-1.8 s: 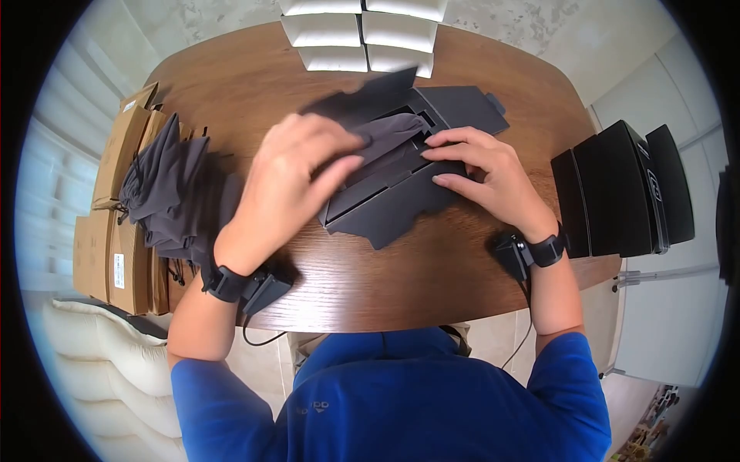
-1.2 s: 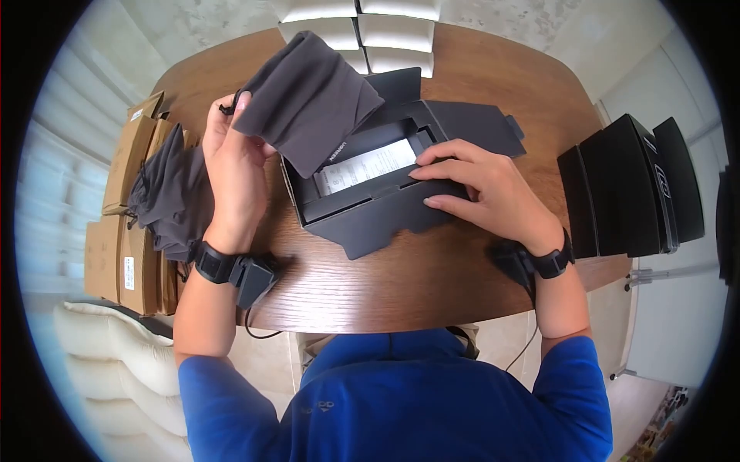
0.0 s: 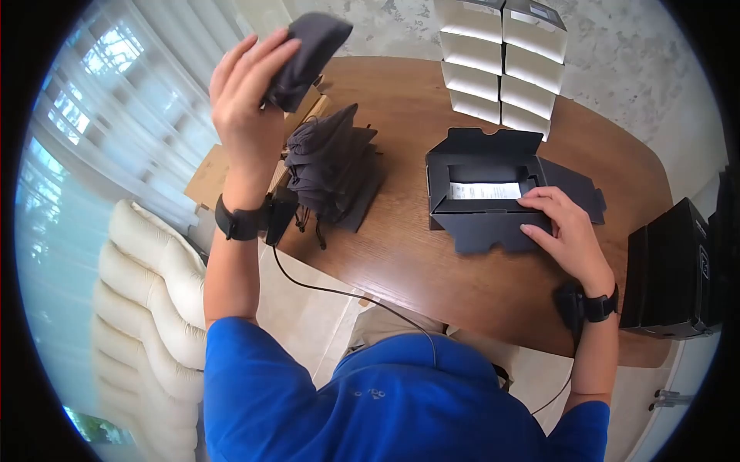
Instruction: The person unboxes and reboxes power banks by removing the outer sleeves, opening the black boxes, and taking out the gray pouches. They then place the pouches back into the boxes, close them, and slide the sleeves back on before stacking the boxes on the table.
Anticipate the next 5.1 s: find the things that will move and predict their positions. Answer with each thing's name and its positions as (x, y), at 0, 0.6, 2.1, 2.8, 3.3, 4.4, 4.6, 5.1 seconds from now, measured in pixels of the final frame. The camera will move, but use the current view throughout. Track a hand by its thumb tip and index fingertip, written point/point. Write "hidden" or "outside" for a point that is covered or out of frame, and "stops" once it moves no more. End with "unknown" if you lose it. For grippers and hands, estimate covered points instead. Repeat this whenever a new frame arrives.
black power bank box: (486, 188) (485, 188) (504, 196) (507, 206) (511, 207) (501, 185) (503, 190) (506, 212)
gray drawstring pouch: (306, 58) (340, 139) (321, 138) stops
left hand: (278, 73)/(294, 41) (351, 184)/(345, 142) (459, 156)/(478, 149) (484, 186)/(488, 180) (483, 239)/(506, 184) (474, 216)/(491, 166) (474, 223)/(496, 173) (489, 248)/(509, 198)
right hand: (530, 230)/(529, 204) (530, 228)/(529, 204) (543, 213)/(555, 175) (540, 218)/(540, 195) (540, 215)/(542, 197) (567, 223)/(565, 219) (592, 182)/(597, 172) (531, 228)/(533, 170)

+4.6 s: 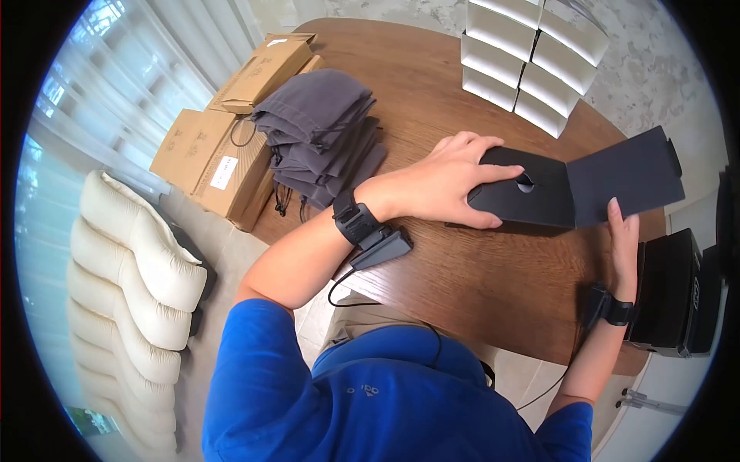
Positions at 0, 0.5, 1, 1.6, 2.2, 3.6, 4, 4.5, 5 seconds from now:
black power bank box: (520, 188) (529, 220) (520, 216) (545, 224) (554, 215) (557, 217) (546, 180) (544, 185) (547, 203)
left hand: (489, 224)/(520, 172) (504, 255)/(532, 202) (523, 243)/(517, 126) (507, 277)/(546, 151) (511, 255)/(512, 154) (509, 256)/(522, 160) (508, 208)/(504, 144) (512, 205)/(502, 183) (515, 203)/(515, 181)
right hand: (612, 196)/(612, 185) (552, 240)/(567, 179) (551, 242)/(550, 191) (523, 264)/(513, 248) (523, 250)/(520, 229) (511, 261)/(520, 206) (579, 196)/(567, 219) (555, 199)/(566, 207) (551, 233)/(563, 220)

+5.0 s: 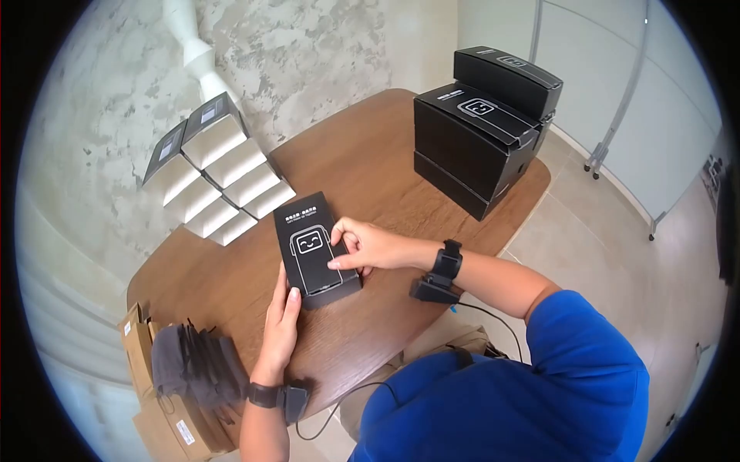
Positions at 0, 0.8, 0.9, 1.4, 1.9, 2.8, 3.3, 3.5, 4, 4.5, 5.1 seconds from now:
black power bank box: (316, 251) (359, 171) (416, 120) (480, 99) stops
left hand: (291, 287)/(287, 269) (326, 181)/(349, 172) (399, 101)/(414, 115) (484, 71)/(480, 108) (478, 81)/(442, 113) (291, 283)/(302, 286) (299, 280)/(308, 284) (307, 277)/(315, 282) (327, 278)/(334, 287) stops
right hand: (332, 266)/(335, 243) (408, 276)/(413, 270) (411, 279)/(417, 275) (414, 286)/(417, 281) (417, 287)/(422, 282) (415, 308)/(415, 297) (428, 310)/(423, 305) (425, 306)/(421, 303) (404, 289)/(411, 283) (407, 270)/(421, 269) (408, 270)/(426, 268)

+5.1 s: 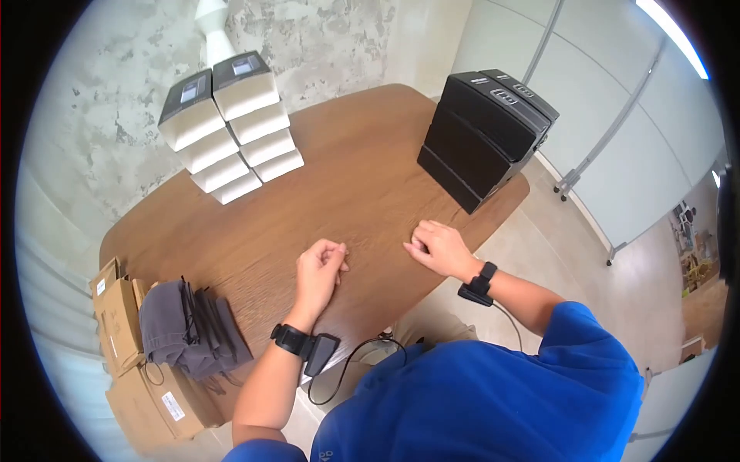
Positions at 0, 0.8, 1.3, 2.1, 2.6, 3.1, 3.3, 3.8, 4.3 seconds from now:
black power bank box: (491, 115) (491, 115) (488, 118) (482, 122) (472, 157) (383, 235) (314, 299) (302, 306) (343, 299)
left hand: (343, 245)/(346, 256) (329, 240)/(331, 251) (332, 241)/(335, 251) (337, 243)/(339, 252) (338, 245)/(341, 251) (354, 321)/(348, 303) (299, 338)/(262, 322) (335, 361)/(253, 341) (344, 360)/(285, 303)
right hand: (410, 246)/(425, 246) (535, 174)/(565, 153) unknown

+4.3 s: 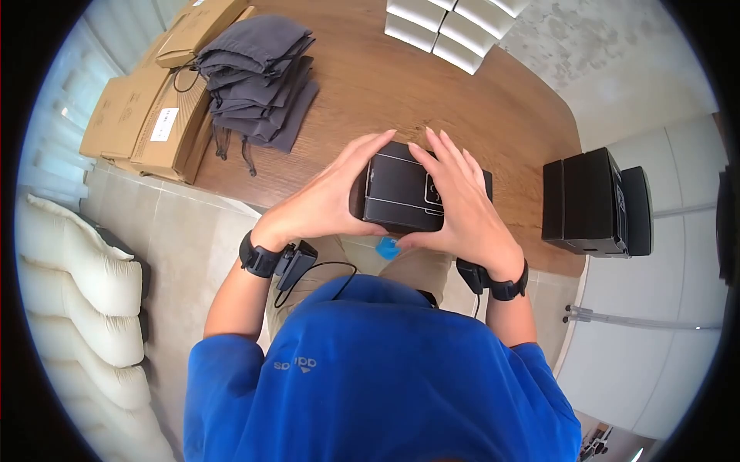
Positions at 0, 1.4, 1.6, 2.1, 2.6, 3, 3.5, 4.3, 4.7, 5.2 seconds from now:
black power bank box: (422, 188) (418, 180) (425, 180) (430, 165) (437, 168) (428, 166) (431, 160) (421, 169) stops
left hand: (379, 234)/(394, 132) (384, 120)/(381, 125) (405, 129)/(413, 115) (420, 119)/(415, 92) (420, 205)/(444, 179) (416, 239)/(423, 218) (413, 212)/(435, 168) (372, 136)/(357, 94) (347, 138)/(353, 122) (256, 81)/(262, 18)
right hand: (406, 238)/(416, 150) (516, 212)/(502, 208) (519, 212)/(504, 210) (515, 211)/(496, 217) (512, 211)/(494, 219) (511, 211)/(495, 218) (512, 211)/(494, 220) (514, 211)/(497, 212) (516, 211)/(495, 214) (522, 210)/(488, 217)

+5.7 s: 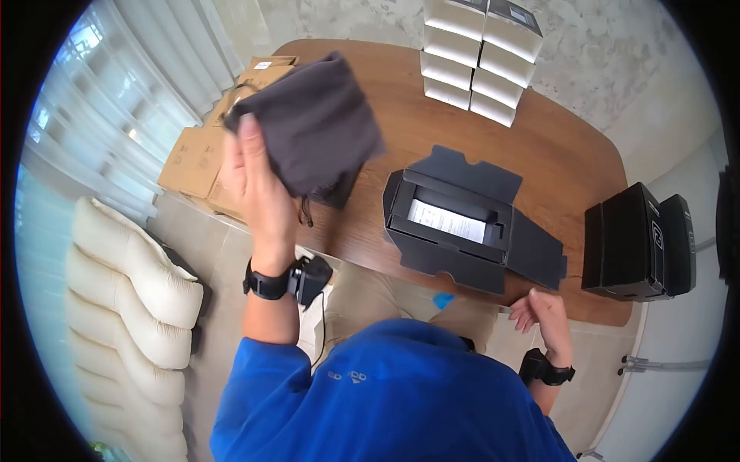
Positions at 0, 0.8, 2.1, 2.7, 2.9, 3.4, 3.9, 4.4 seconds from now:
gray drawstring pouch: (312, 125) (466, 196) (458, 219) (450, 219) stops
left hand: (243, 118)/(267, 96) (458, 182)/(461, 167) (448, 258)/(441, 222) (454, 264)/(439, 218) (445, 250)/(440, 219) (390, 190)/(396, 175) (439, 207)/(426, 168) (426, 206)/(424, 171)
right hand: (538, 285)/(517, 304) (481, 194)/(478, 178) (464, 255)/(475, 232) (462, 251)/(465, 221) (455, 251)/(459, 223) (453, 252)/(461, 227) (452, 249)/(460, 229) (459, 263)/(463, 234)

